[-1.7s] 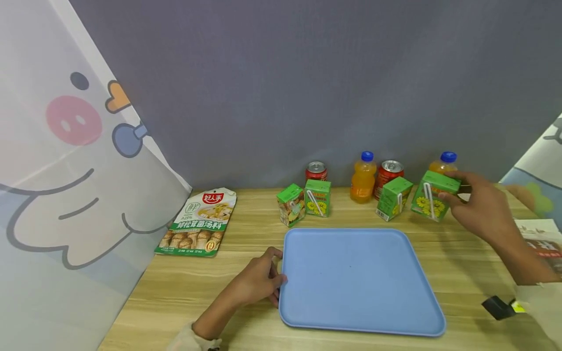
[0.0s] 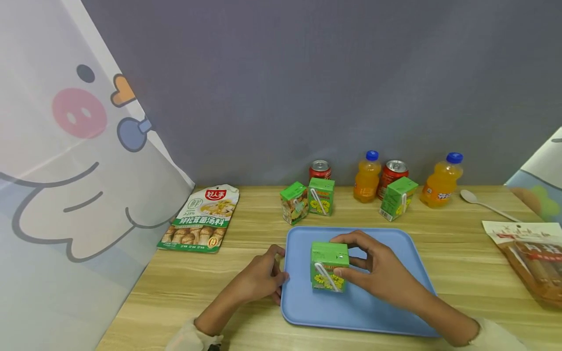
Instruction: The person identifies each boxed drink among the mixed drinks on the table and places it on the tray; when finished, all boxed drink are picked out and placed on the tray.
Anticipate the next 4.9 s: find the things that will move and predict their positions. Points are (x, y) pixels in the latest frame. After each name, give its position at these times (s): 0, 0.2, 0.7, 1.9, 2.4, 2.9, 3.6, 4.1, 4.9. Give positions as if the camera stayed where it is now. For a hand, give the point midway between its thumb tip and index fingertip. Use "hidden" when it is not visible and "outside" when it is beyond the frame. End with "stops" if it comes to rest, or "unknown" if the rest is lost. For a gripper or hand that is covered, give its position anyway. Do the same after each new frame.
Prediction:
green juice box with straw: (329, 267) (322, 272) (313, 278) stops
green juice box with straw: (399, 199) (399, 199) (399, 199) (399, 199) (399, 199) (398, 200) (401, 202) (401, 203) (383, 198)
right hand: (336, 261) (327, 268) (318, 275) (367, 215) (412, 182) (413, 185) (413, 194) (415, 198) (396, 194)

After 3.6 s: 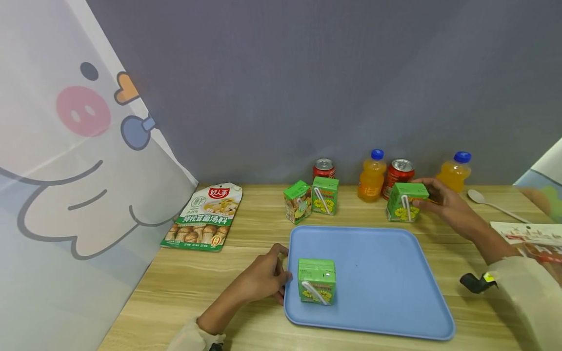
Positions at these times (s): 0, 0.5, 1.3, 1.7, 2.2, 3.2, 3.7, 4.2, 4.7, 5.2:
green juice box with straw: (407, 202) (407, 203) (389, 198) (364, 209) (337, 224) (317, 239) stops
right hand: (419, 194) (421, 198) (402, 193) (375, 205) (345, 221) (320, 236) (323, 229) (339, 187) (334, 189) (334, 190)

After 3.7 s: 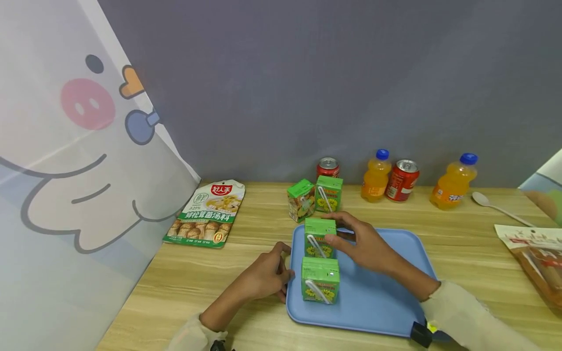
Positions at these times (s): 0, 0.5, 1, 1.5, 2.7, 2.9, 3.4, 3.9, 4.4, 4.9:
green juice box with straw: (328, 194) (328, 194) (329, 194) (330, 194) (368, 224) (372, 238) (376, 264) (377, 275) stops
right hand: (327, 228) (344, 186) (338, 188) (338, 189) (379, 220) (382, 233) (387, 261) (388, 274) (387, 274) (389, 262)

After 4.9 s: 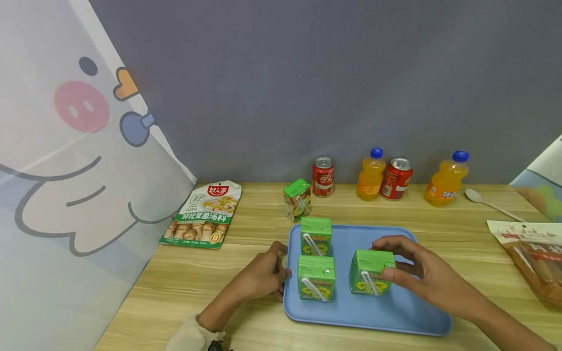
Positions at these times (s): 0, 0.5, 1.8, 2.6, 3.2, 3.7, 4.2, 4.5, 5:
green and brown juice box: (297, 199) (297, 199) (297, 199) (300, 200) (304, 197) (321, 185) (341, 193) (354, 205) (367, 228)
right hand: (384, 259) (384, 213) (309, 181) (302, 192) (307, 189) (327, 175) (350, 184) (364, 198) (376, 223)

